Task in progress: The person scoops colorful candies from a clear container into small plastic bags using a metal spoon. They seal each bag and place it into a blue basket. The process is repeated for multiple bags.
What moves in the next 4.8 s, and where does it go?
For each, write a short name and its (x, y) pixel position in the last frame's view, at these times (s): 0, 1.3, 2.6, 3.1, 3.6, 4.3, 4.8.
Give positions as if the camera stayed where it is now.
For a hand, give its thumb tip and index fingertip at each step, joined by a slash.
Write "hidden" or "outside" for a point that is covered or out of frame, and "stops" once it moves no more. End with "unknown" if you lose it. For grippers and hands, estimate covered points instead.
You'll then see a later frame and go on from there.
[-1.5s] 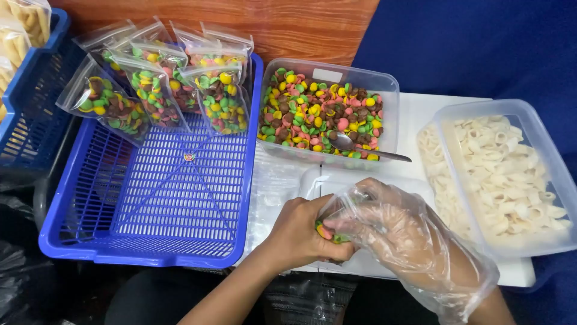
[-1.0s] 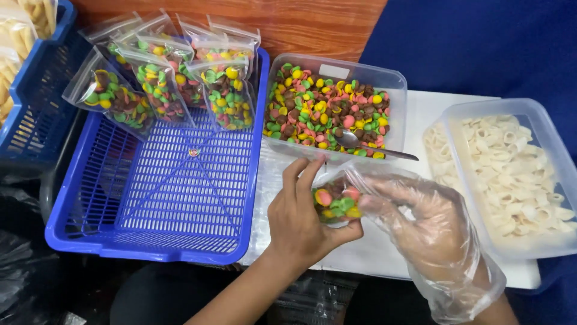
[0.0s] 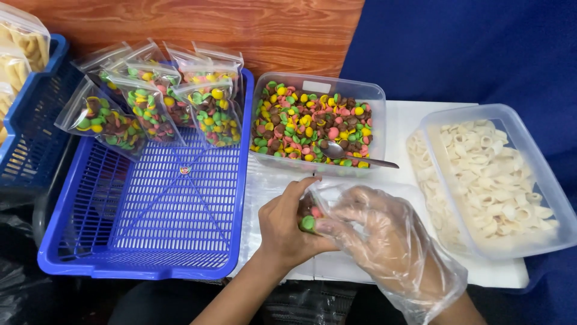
small clear zip bag of colorful candies: (313, 217) (304, 196) (289, 182) (290, 181) (298, 172) (302, 174) (295, 181)
metal spoon: (355, 158) (355, 158) (337, 128) (329, 131) (354, 127) (367, 137) (336, 166)
left hand: (347, 225)/(318, 183) (330, 218)/(292, 163) (318, 194)/(276, 151) (317, 190)/(274, 149) (326, 179)/(286, 137) (330, 179)/(290, 140) (327, 188)/(280, 148)
right hand: (321, 223)/(333, 220) (334, 191)/(339, 190) (352, 121)/(344, 123) (336, 120)/(330, 124) (377, 111)/(365, 115) (392, 115)/(380, 124) (354, 165)/(340, 166)

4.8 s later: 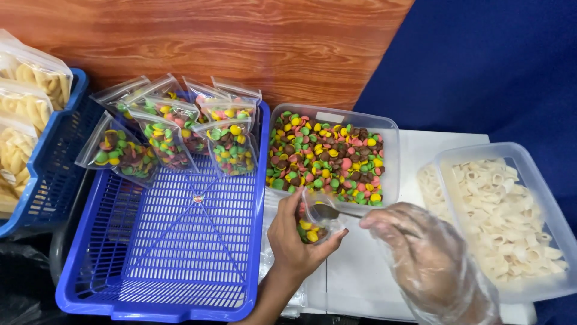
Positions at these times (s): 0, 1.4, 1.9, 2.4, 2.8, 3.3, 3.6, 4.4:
small clear zip bag of colorful candies: (315, 223) (311, 209) (312, 207) (314, 210) (312, 211) (311, 210) stops
metal spoon: (360, 218) (371, 172) (385, 175) (358, 206) (380, 167) (360, 178) (378, 168) (359, 189)
left hand: (346, 231)/(301, 190) (335, 216)/(295, 182) (336, 213)/(296, 180) (339, 217)/(297, 184) (337, 220)/(293, 186) (335, 217)/(294, 184) stops
right hand: (381, 225)/(365, 221) (395, 163)/(385, 163) (416, 165)/(405, 171) (380, 209)/(359, 207) (400, 170)/(391, 164) (373, 168)/(362, 173) (401, 161)/(389, 162) (386, 194)/(370, 190)

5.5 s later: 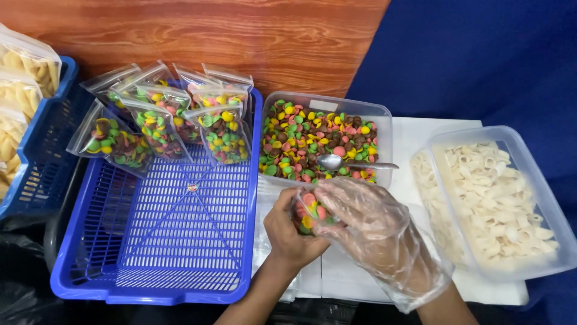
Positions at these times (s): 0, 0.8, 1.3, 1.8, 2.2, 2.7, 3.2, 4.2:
small clear zip bag of colorful candies: (311, 213) (322, 223) (321, 219) (322, 223) (323, 220) (321, 227) (322, 226) (326, 252)
left hand: (342, 219)/(299, 191) (351, 247)/(342, 217) (348, 237)/(332, 216) (343, 230)/(327, 217) (347, 231)/(330, 212) (346, 238)/(328, 221) (348, 240)/(330, 221) (330, 232)/(362, 235)
right hand: (317, 230)/(318, 195) (333, 231)/(331, 213) (333, 223)/(331, 210) (334, 225)/(335, 207) (329, 230)/(327, 203) (331, 238)/(332, 220) (337, 236)/(332, 221) (341, 226)/(338, 217)

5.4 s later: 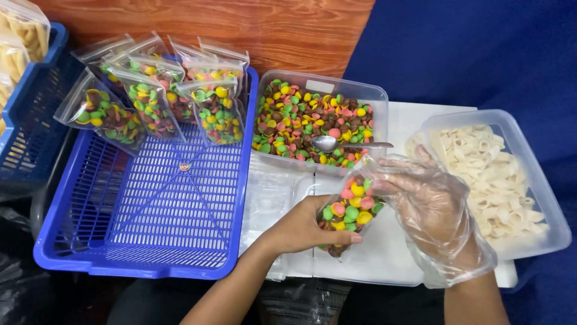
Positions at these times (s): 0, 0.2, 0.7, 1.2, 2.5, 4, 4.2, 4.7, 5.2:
small clear zip bag of colorful candies: (348, 209) (343, 208) (340, 214) (333, 219) (326, 227) (326, 216) (322, 214) (316, 203) (314, 203)
left hand: (357, 239)/(358, 218) (354, 231)/(350, 216) (359, 223)/(356, 206) (352, 204)/(344, 210) (344, 213)/(333, 221) (340, 206)/(338, 203) (338, 211)/(333, 202) (341, 206)/(335, 189) (337, 203)/(330, 187)
right hand: (387, 183)/(373, 182) (375, 193)/(361, 191) (361, 195)/(354, 186) (355, 194)/(355, 192) (343, 207)/(348, 206) (356, 197)/(340, 185) (355, 188)/(348, 186) (338, 194)/(326, 201) (337, 184)/(328, 186)

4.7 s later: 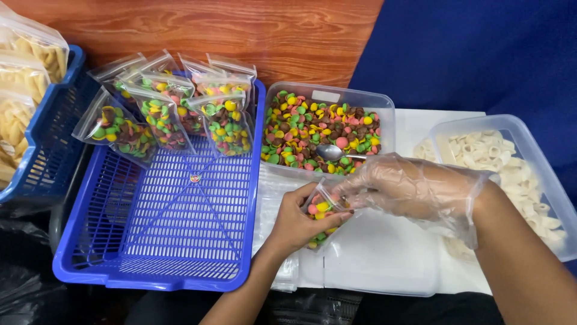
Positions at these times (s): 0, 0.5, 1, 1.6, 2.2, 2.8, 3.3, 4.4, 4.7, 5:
small clear zip bag of colorful candies: (324, 213) (321, 213) (320, 212) (311, 202) (324, 215) (326, 218) (321, 212) (317, 207) (321, 209) (323, 215)
left hand: (349, 216)/(342, 198) (344, 213)/(337, 197) (346, 210)/(334, 191) (329, 180)/(311, 187) (349, 227)/(340, 204) (351, 231)/(344, 204) (348, 216)/(337, 192) (350, 218)/(327, 176) (352, 221)/(331, 183) (339, 195)/(330, 196)
right hand: (345, 204)/(333, 211) (344, 194)/(335, 195) (338, 199)/(344, 203) (334, 131)/(332, 123) (336, 196)/(328, 189) (344, 215)/(350, 201) (343, 190)/(355, 199) (333, 190)/(332, 183) (335, 191)/(336, 197) (336, 180)/(338, 188)

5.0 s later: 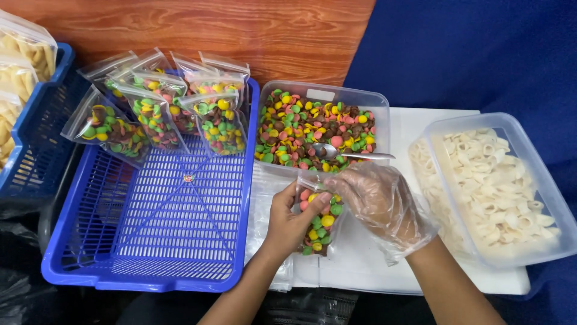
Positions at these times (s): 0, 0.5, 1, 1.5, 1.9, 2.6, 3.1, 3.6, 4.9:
small clear zip bag of colorful candies: (317, 215) (314, 218) (316, 227) (321, 232) (333, 231) (326, 238) (323, 226) (320, 238) (315, 237)
left hand: (334, 194)/(324, 195) (314, 186)/(317, 197) (308, 185)/(313, 190) (318, 192)/(325, 191) (324, 201)/(325, 199) (320, 197)/(319, 192) (318, 192)/(317, 191) (316, 197)/(317, 197) (308, 193)/(310, 198)
right hand: (331, 180)/(333, 187) (324, 190)/(328, 189) (322, 189)/(326, 172) (321, 195)/(318, 189) (330, 194)/(330, 191) (327, 195)/(326, 196) (329, 190)/(330, 191) (325, 200)/(328, 195) (318, 193)/(322, 197)

